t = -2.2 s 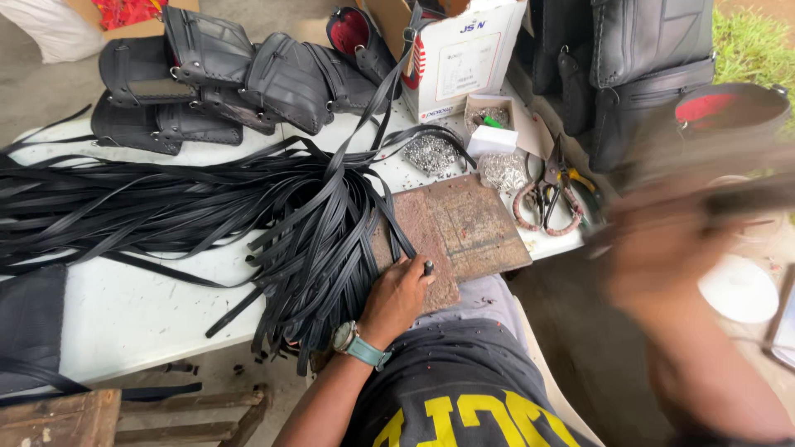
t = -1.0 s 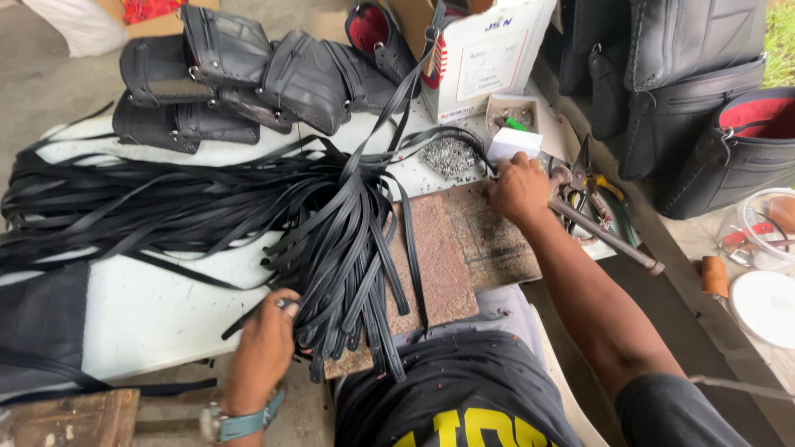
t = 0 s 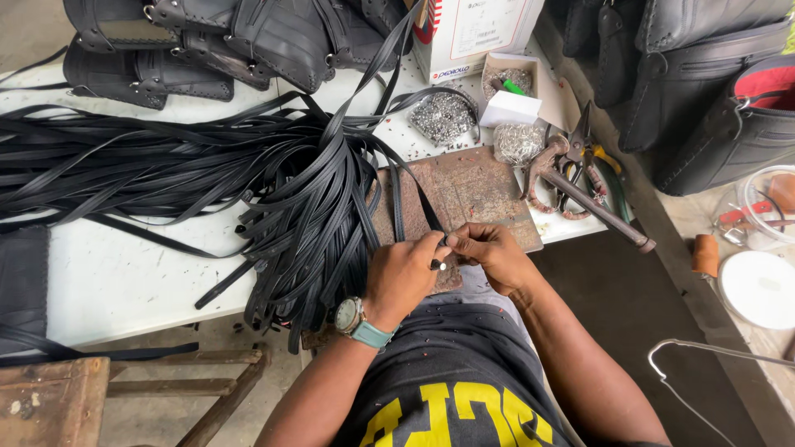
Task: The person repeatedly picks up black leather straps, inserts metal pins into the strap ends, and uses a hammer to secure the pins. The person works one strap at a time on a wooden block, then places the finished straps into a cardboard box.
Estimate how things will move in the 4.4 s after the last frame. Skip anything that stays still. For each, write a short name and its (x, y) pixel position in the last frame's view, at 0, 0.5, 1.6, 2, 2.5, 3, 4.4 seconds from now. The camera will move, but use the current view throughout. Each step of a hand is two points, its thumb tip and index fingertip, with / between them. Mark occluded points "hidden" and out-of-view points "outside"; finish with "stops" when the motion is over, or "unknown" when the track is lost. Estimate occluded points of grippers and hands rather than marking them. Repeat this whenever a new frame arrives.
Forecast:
claw hammer: (578, 196) (578, 196) (578, 196) (578, 196) (578, 196) (579, 191) (583, 166)
small metal punch: (439, 256) (411, 224) (392, 211) (407, 218) (413, 221) (428, 225) (378, 199)
left hand: (449, 249)/(441, 241) (427, 239)/(423, 243) (401, 224)/(396, 220) (421, 225)/(414, 216) (426, 229)/(418, 218) (436, 236)/(426, 224) (402, 207)/(403, 211)
right hand: (452, 240)/(448, 246) (451, 280)/(440, 251) (438, 286)/(434, 245) (443, 285)/(438, 244) (442, 288)/(435, 247) (569, 201)/(580, 183) (580, 183)/(592, 162)

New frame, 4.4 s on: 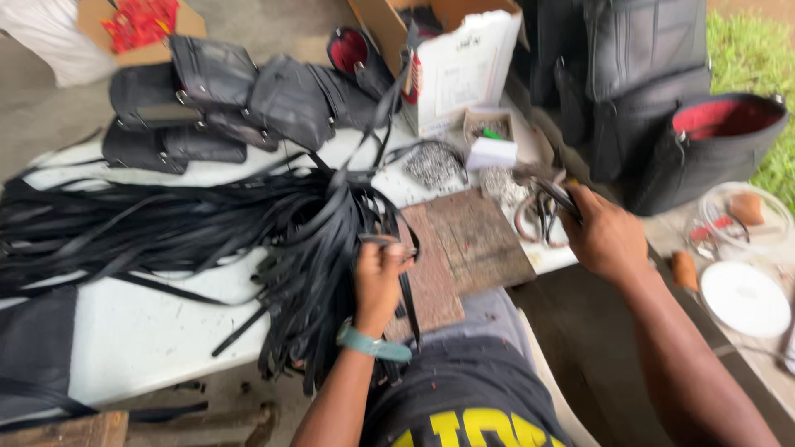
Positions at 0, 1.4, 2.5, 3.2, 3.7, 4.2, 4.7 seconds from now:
claw hammer: (562, 196) (560, 220) stops
small metal punch: (379, 240) (268, 306) (434, 277) (429, 256) (421, 246) (410, 252) (424, 252)
black leather strap: (404, 223) (388, 274) hidden hidden hidden hidden hidden
black leather strap: hidden (422, 140) (426, 234) (429, 227) stops
left hand: (402, 245)/(403, 250) (283, 305)/(268, 309) (435, 285)/(426, 288) (434, 269)/(424, 273) (426, 260)/(421, 263) (425, 260)/(421, 253) (434, 263)/(428, 255)
right hand: (564, 213)/(571, 194) (459, 185)/(456, 178) (449, 286)/(446, 275) (447, 315)/(436, 278) (446, 316)/(437, 275) (444, 320)/(440, 273) (495, 287)/(481, 257)

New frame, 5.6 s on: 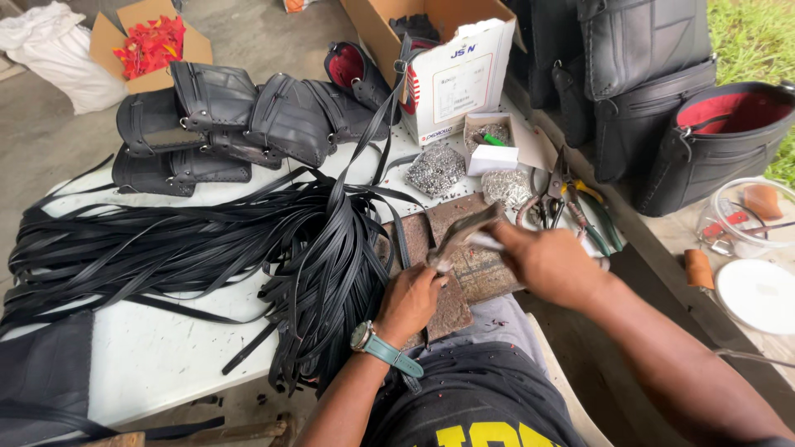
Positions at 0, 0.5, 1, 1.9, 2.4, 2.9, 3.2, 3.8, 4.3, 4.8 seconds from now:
claw hammer: (497, 238) (496, 242) (562, 217) (566, 226) stops
small metal punch: (439, 274) (440, 269) (357, 241) (273, 323) (383, 263) (389, 271) (392, 268) (396, 263) (393, 256) (369, 251)
black leather strap: (426, 223) (427, 224) (388, 237) (371, 254) hidden hidden hidden hidden hidden hidden
black leather strap: hidden hidden hidden hidden hidden hidden (401, 230) (415, 247) (408, 249) (411, 252)
left hand: (441, 279)/(440, 266) (441, 278)/(437, 266) (350, 244)/(354, 241) (295, 314)/(286, 319) (396, 274)/(386, 278) (406, 280)/(391, 272) (406, 274)/(391, 266) (410, 272)/(394, 265) (404, 261)/(392, 255) (383, 256)/(387, 257)
right hand: (513, 249)/(505, 227) (528, 249)/(517, 231) (565, 233)/(560, 205) (342, 342)/(342, 286) (425, 237)/(411, 226) (387, 159)/(392, 159) (423, 236)/(424, 222) (369, 199)/(367, 193) (420, 259)/(431, 242) (451, 288)/(447, 268)

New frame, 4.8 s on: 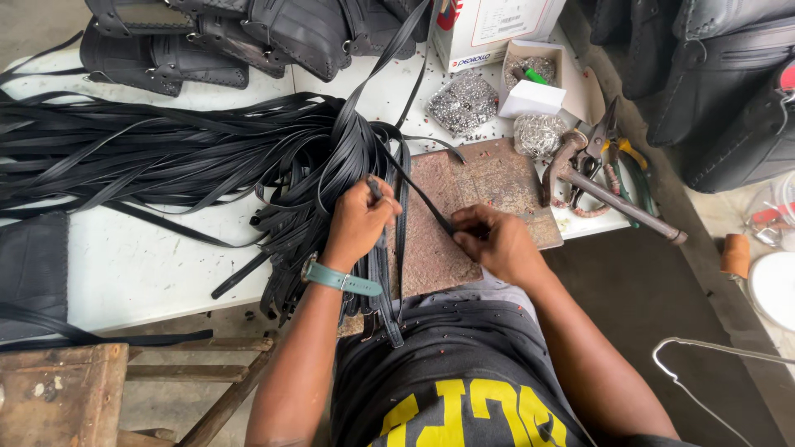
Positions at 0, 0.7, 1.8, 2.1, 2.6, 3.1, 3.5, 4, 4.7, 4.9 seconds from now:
claw hammer: (596, 190) (596, 190) (596, 190) (596, 190) (596, 190) (596, 190) (596, 190) (596, 190) (593, 186) (598, 168)
small metal punch: (375, 189) (412, 190) (450, 276) (424, 284) (439, 249) (434, 226) (408, 221) (428, 224) (450, 232) (450, 235)
black leather strap: (420, 196) (436, 220) (433, 207) (434, 209) (433, 197) (433, 197) (433, 203) (434, 196) stops
left hand: (390, 196)/(394, 198) (435, 200)/(427, 205) (439, 268)/(437, 263) (437, 282)/(417, 291) (443, 256)/(439, 259) (438, 245)/(433, 258) (419, 239)/(418, 230) (442, 235)/(438, 228) (449, 242)/(447, 221) (452, 248)/(451, 231)
right hand: (458, 240)/(456, 218) (473, 274)/(457, 258) (463, 272)/(458, 254) (462, 273)/(455, 257) (468, 277)/(459, 255) (457, 304)/(449, 254) (465, 301)/(448, 253) (471, 292)/(449, 249) (583, 194)/(594, 173) (587, 181)/(601, 169)

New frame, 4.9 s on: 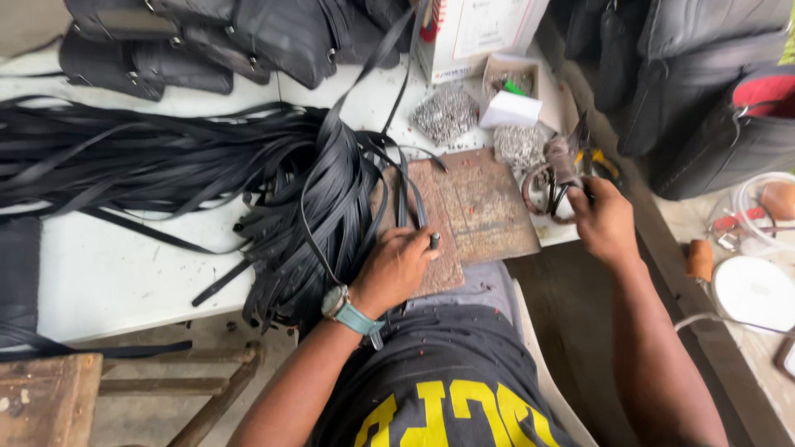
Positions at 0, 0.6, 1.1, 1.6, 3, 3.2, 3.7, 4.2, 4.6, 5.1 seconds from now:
claw hammer: (574, 176) (755, 121) (586, 187) (568, 187) (578, 195) (594, 199) stops
small metal punch: (434, 241) (432, 239) (361, 209) (346, 211) (272, 253) (292, 241) (339, 234) (424, 252) (420, 231) (415, 219)
black leather strap: (416, 201) (416, 200) (393, 192) (372, 209) (369, 253) (369, 253) hidden hidden hidden hidden
black leather strap: (420, 150) (420, 150) (420, 150) (420, 150) (420, 150) (420, 150) (415, 170) (415, 199) (411, 193) (407, 186)
left hand: (436, 253)/(435, 237) (435, 253)/(435, 236) (379, 208)/(385, 205) (336, 207)/(341, 206) (290, 254)/(278, 257) (318, 250)/(315, 252) (357, 242)/(344, 243) (433, 251)/(426, 249) (427, 234)/(419, 243) (423, 226)/(416, 232)
right hand: (564, 189)/(577, 177) (664, 162)/(678, 174) (587, 199)/(593, 174) (569, 202)/(568, 177) (561, 205)/(562, 172) (489, 179)/(497, 157) (456, 188)/(452, 171) (449, 240)/(448, 231) (454, 251)/(446, 238) (444, 276)/(427, 235)

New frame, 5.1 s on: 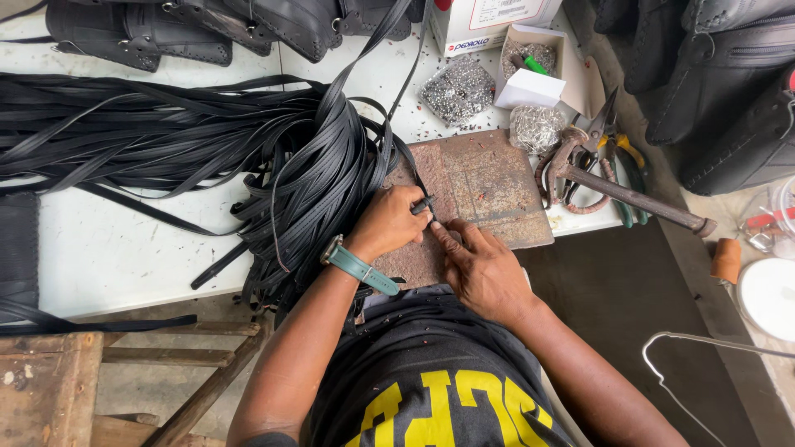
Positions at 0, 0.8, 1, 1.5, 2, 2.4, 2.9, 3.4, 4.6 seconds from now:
claw hammer: (615, 189) (615, 189) (615, 189) (615, 189) (615, 189) (609, 187) outside (763, 186) (600, 171)
small metal punch: (421, 205) (402, 194) (419, 193) (410, 191) (427, 194) (430, 200) (436, 202) (437, 200) (348, 181)
black leather strap: (412, 171) (413, 171) (409, 161) (413, 164) (410, 159) (409, 160) (410, 162) (411, 163) (384, 165)
left hand: (430, 212)/(422, 218) (420, 200)/(411, 195) (432, 199)/(418, 188) (422, 195)/(417, 188) (438, 202)/(421, 183) (440, 209)/(430, 198) (443, 213)/(433, 197) (444, 210)/(436, 189) (351, 172)/(360, 176)
right hand: (449, 266)/(433, 223) (445, 267)/(435, 225) (446, 267)/(436, 226) (445, 267)/(435, 224) (465, 258)/(457, 235) (586, 195)/(594, 166) (694, 155)/(728, 123) (679, 150)/(689, 134) (578, 181)/(599, 152)

